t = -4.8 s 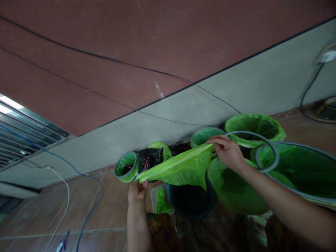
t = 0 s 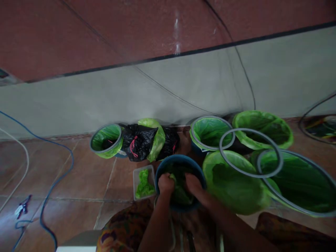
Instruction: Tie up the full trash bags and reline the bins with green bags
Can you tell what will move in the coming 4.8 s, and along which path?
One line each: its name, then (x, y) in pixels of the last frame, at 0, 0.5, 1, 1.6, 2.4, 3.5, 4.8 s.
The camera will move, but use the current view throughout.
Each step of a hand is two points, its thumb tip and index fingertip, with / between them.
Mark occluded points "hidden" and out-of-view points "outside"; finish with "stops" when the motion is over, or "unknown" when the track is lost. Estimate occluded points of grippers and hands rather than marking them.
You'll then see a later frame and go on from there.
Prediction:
green plastic bin bag: (180, 186) (175, 188) (172, 187) (178, 185) (180, 183) (180, 184) (180, 179)
left hand: (170, 179)/(173, 178) (159, 184)/(160, 178) (152, 184)/(154, 183) (159, 186)/(156, 171) (159, 172)/(161, 169) (163, 164)/(166, 165) (161, 157)/(163, 157)

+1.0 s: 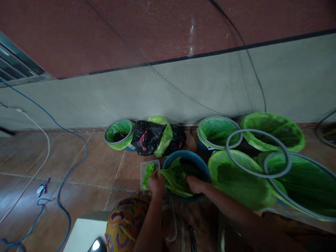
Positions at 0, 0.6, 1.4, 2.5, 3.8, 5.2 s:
green plastic bin bag: (177, 178) (183, 177) (185, 175) (185, 176) (185, 173) (180, 172)
left hand: (159, 174)/(160, 174) (166, 176)/(163, 163) (165, 164)/(168, 163) (171, 157)/(172, 158) (168, 152)/(169, 153) unknown

